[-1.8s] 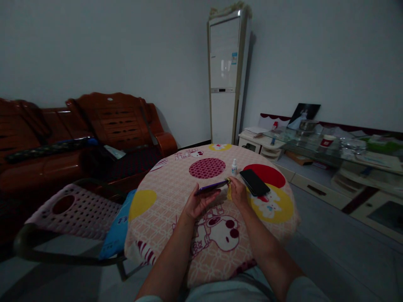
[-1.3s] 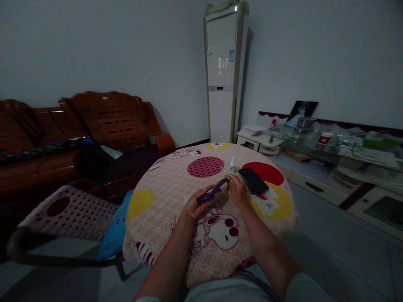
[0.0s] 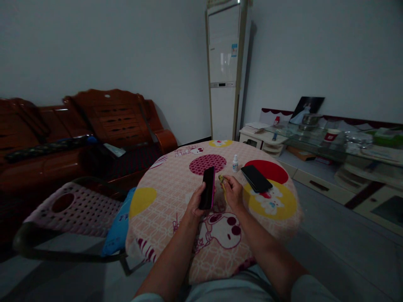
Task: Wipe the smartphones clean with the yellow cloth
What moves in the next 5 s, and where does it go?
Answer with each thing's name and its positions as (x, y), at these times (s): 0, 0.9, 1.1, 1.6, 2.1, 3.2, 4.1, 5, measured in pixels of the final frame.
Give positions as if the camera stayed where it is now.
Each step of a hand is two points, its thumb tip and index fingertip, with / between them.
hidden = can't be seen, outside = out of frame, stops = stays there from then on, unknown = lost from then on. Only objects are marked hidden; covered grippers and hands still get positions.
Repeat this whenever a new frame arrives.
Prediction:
yellow cloth: (222, 184) (227, 200) (228, 200) (227, 200) (227, 199) (227, 200) (228, 201) (223, 199)
left hand: (206, 184)/(210, 185) (214, 185)/(215, 185) (215, 185)/(216, 185) (214, 185)/(214, 185) (212, 184)/(215, 187) (213, 186)/(216, 190) (214, 186)/(215, 187) (205, 181)/(212, 184)
right hand: (225, 181)/(221, 178) (223, 184)/(222, 187) (223, 183)/(223, 187) (223, 184)/(222, 187) (224, 182)/(223, 184) (222, 184)/(222, 186) (223, 185)/(223, 188) (220, 185)/(219, 189)

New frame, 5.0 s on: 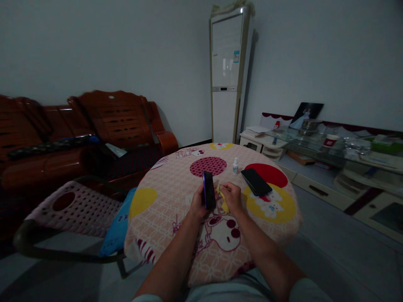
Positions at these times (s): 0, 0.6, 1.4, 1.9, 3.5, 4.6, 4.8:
left hand: (205, 183)/(213, 186) (214, 186)/(208, 177) (214, 187)/(207, 175) (214, 187)/(205, 175) unknown

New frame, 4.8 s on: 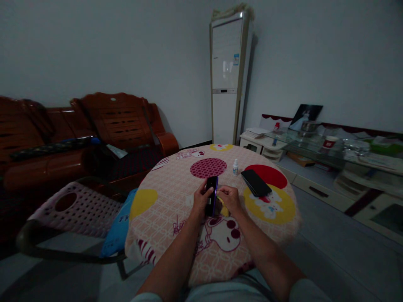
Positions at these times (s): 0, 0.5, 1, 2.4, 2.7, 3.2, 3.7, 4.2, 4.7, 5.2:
purple smartphone: (212, 195) (213, 195) (204, 193) (194, 190) (194, 190) (194, 190) (193, 191) (194, 191) (194, 192) hidden
left hand: (213, 188)/(207, 179) (213, 188)/(215, 184) (205, 189)/(213, 188) (186, 184)/(200, 182) (186, 184)/(200, 182) (186, 184)/(199, 182) (183, 186)/(196, 181) stops
right hand: (218, 192)/(218, 196) (226, 186)/(224, 189) (224, 187)/(222, 190) (205, 207)/(203, 210) (206, 206)/(204, 210) (206, 206)/(205, 209) stops

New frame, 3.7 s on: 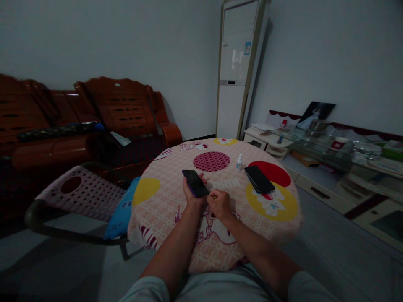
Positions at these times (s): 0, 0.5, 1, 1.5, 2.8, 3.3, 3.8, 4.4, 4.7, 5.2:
purple smartphone: (196, 183) (196, 183) (197, 183) hidden (204, 182) (216, 180) stops
yellow cloth: hidden hidden hidden hidden (223, 205) (234, 185) (237, 185) (234, 185) (227, 190) (230, 187)
right hand: (210, 197)/(209, 201) (210, 195)/(208, 200) (210, 196)/(208, 200) (211, 196)/(209, 200) (222, 186)/(220, 190) (229, 181)/(226, 181) (233, 179)/(229, 179) (231, 180)/(226, 180) (224, 184)/(219, 184) (228, 181)/(223, 180)

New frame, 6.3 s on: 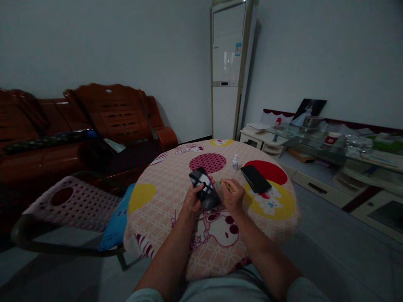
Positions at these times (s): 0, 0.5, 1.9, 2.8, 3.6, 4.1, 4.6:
purple smartphone: (205, 188) (205, 192) (208, 195) (207, 195) (204, 189) (207, 189) (207, 196)
yellow cloth: (229, 187) (224, 191) (226, 207) (226, 207) (226, 202) (227, 203) (222, 204)
left hand: (206, 184)/(207, 177) (206, 184)/(208, 184) (212, 186)/(211, 185) (212, 186)/(211, 184) (189, 180)/(204, 176) (195, 178)/(203, 179) (204, 178)/(205, 185)
right hand: (224, 183)/(220, 183) (216, 186)/(214, 187) (219, 188)/(219, 191) (218, 190)/(219, 192) (224, 186)/(224, 189) (224, 186)/(225, 189) (218, 188)/(218, 190)

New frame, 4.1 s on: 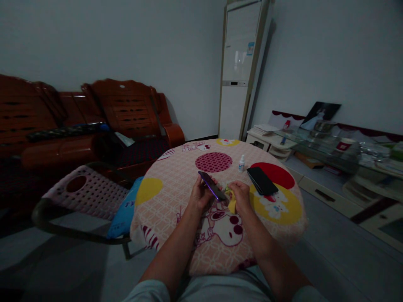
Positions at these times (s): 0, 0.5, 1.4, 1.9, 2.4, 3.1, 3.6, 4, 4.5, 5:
purple smartphone: (213, 187) (212, 194) (214, 194) (215, 194) (216, 195) (215, 195) (203, 189) (200, 193) (202, 193) (242, 182)
yellow cloth: (232, 202) (227, 203) (228, 206) (228, 207) (229, 205) (229, 206) (227, 210) (225, 212) (226, 219) (259, 209)
left hand: (201, 175)/(209, 177) (211, 176)/(211, 183) (216, 179)/(213, 179) (217, 180)/(214, 179) (220, 181)/(215, 179) (218, 180)/(215, 178) (201, 175)/(207, 177) (202, 181)/(205, 173) (206, 180)/(209, 173) (220, 184)/(223, 181)
right hand: (230, 185)/(230, 188) (224, 187)/(223, 188) (224, 188)/(223, 190) (225, 189)/(224, 190) (226, 186)/(226, 188) (225, 188)/(225, 189) (219, 194)/(219, 193) (213, 196)/(215, 198) (209, 202)/(213, 205) (251, 188)/(251, 190)

